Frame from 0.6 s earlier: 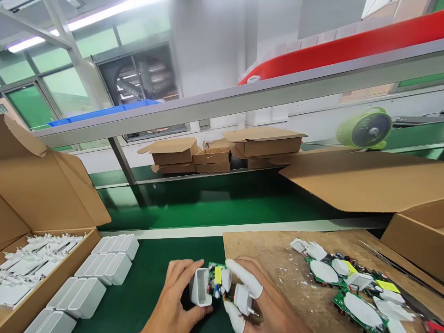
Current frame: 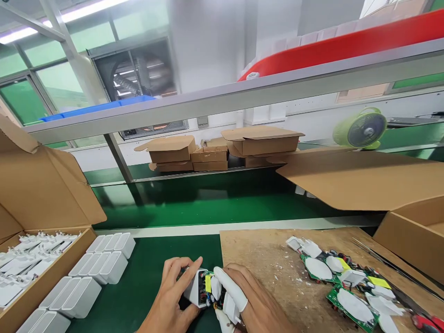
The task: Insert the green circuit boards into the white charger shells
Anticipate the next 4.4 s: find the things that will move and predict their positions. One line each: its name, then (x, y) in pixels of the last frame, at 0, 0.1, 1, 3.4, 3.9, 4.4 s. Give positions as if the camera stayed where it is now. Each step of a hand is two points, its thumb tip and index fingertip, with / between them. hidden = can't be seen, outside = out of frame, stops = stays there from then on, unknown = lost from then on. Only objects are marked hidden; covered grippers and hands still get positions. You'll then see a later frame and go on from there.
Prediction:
white charger shell: (197, 288) (197, 288) (195, 290) hidden (207, 300) (209, 284)
green circuit board with white plug cap: (211, 287) (211, 287) (208, 288) hidden hidden (208, 273)

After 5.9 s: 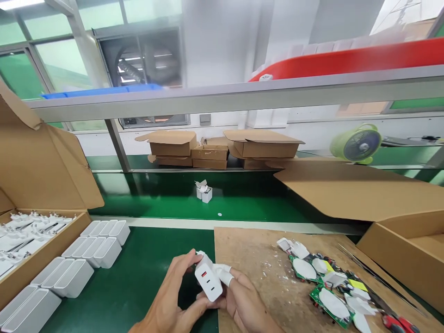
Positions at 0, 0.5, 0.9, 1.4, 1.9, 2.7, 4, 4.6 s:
white charger shell: (208, 279) (209, 278) (209, 281) (200, 280) (200, 283) (204, 282) (202, 282) (213, 242)
left hand: (201, 297)/(192, 252) (201, 292)/(194, 252) (201, 297)/(194, 254) (206, 311)/(205, 264) (201, 306)/(194, 254) (194, 291)/(190, 254) (203, 291)/(210, 277) (215, 243)/(212, 238)

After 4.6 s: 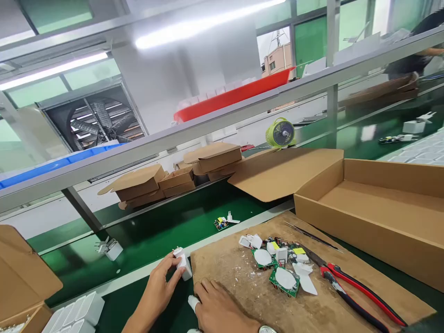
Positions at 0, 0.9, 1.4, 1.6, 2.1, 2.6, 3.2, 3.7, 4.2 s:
white charger shell: hidden (110, 308) (132, 309) (141, 310) (162, 311) (157, 319) (163, 320) (157, 312) (156, 313)
green circuit board with white plug cap: (221, 223) (221, 223) (221, 223) (178, 234) (179, 286) (174, 301) (138, 278) (135, 290) (134, 295)
left hand: (183, 265)/(184, 261) (121, 311)/(117, 321) unknown
right hand: outside/(194, 315) (199, 318)/(197, 309) (214, 247)/(199, 237) (205, 234)/(195, 225) (215, 279)/(206, 256) (223, 300)/(207, 290) (194, 288)/(178, 268) (197, 320)/(169, 288) (200, 323)/(167, 290)

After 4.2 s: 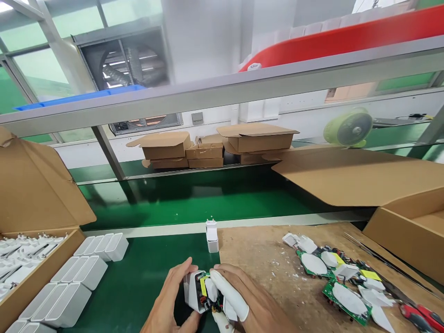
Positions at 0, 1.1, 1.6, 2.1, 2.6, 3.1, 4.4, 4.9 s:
white charger shell: (194, 290) (204, 300) (199, 300) (206, 295) (203, 296) (199, 281) (205, 285) (203, 284)
green circuit board with white plug cap: (205, 290) (211, 290) hidden hidden hidden (207, 269) hidden hidden
left hand: (191, 300)/(191, 261) (204, 305)/(204, 266) (192, 299)/(193, 279) (201, 274)/(199, 279) (188, 285)/(198, 271) (167, 268)/(179, 251) (206, 306)/(193, 262) (204, 307)/(194, 259)
right hand: (237, 315)/(207, 271) (222, 302)/(204, 279) (222, 305)/(200, 300) (231, 310)/(209, 296) (224, 305)/(207, 302) (222, 297)/(199, 284) unknown

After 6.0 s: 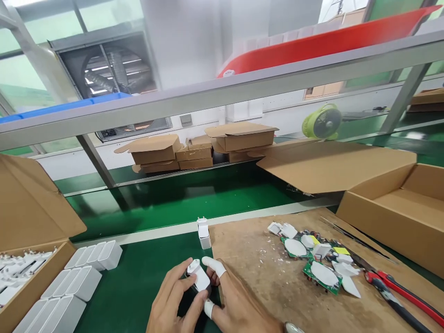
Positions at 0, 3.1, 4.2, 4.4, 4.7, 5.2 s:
white charger shell: (199, 277) (192, 237) stops
white charger shell: (111, 254) (190, 285) (183, 287) (186, 290) stops
green circuit board with white plug cap: hidden (228, 243) (199, 285) (200, 290) (200, 289) (199, 285)
left hand: (195, 289)/(197, 280) (198, 307)/(190, 258) (180, 303)/(181, 258) (182, 303)/(184, 259) stops
right hand: (209, 300)/(203, 276) (240, 252)/(224, 228) (230, 302)/(199, 272) (228, 307)/(197, 275) (227, 308)/(199, 276) (230, 312)/(196, 267)

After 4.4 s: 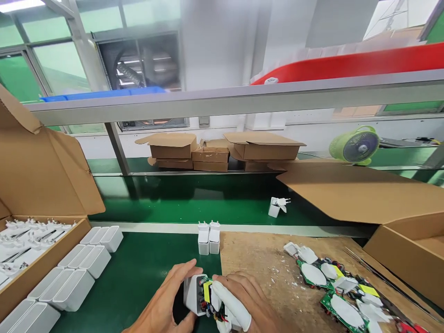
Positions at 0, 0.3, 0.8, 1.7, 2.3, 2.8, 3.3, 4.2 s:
white charger shell: (194, 294) (194, 295) (195, 294) (195, 295) (200, 300) (203, 295) (192, 289) (200, 286)
green circuit board with white plug cap: (208, 297) (207, 296) (207, 292) (206, 294) (208, 301) hidden hidden (198, 278)
left hand: (185, 305)/(195, 262) (187, 306)/(197, 262) (188, 306)/(196, 263) (192, 305)/(198, 264) (201, 317)/(205, 273) (197, 300)/(201, 266) (189, 261)/(184, 273) (164, 256)/(172, 247)
right hand: (234, 322)/(207, 281) (233, 323)/(208, 282) (236, 328)/(208, 273) (232, 320)/(208, 279) (223, 325)/(207, 280) (221, 302)/(201, 284) unknown

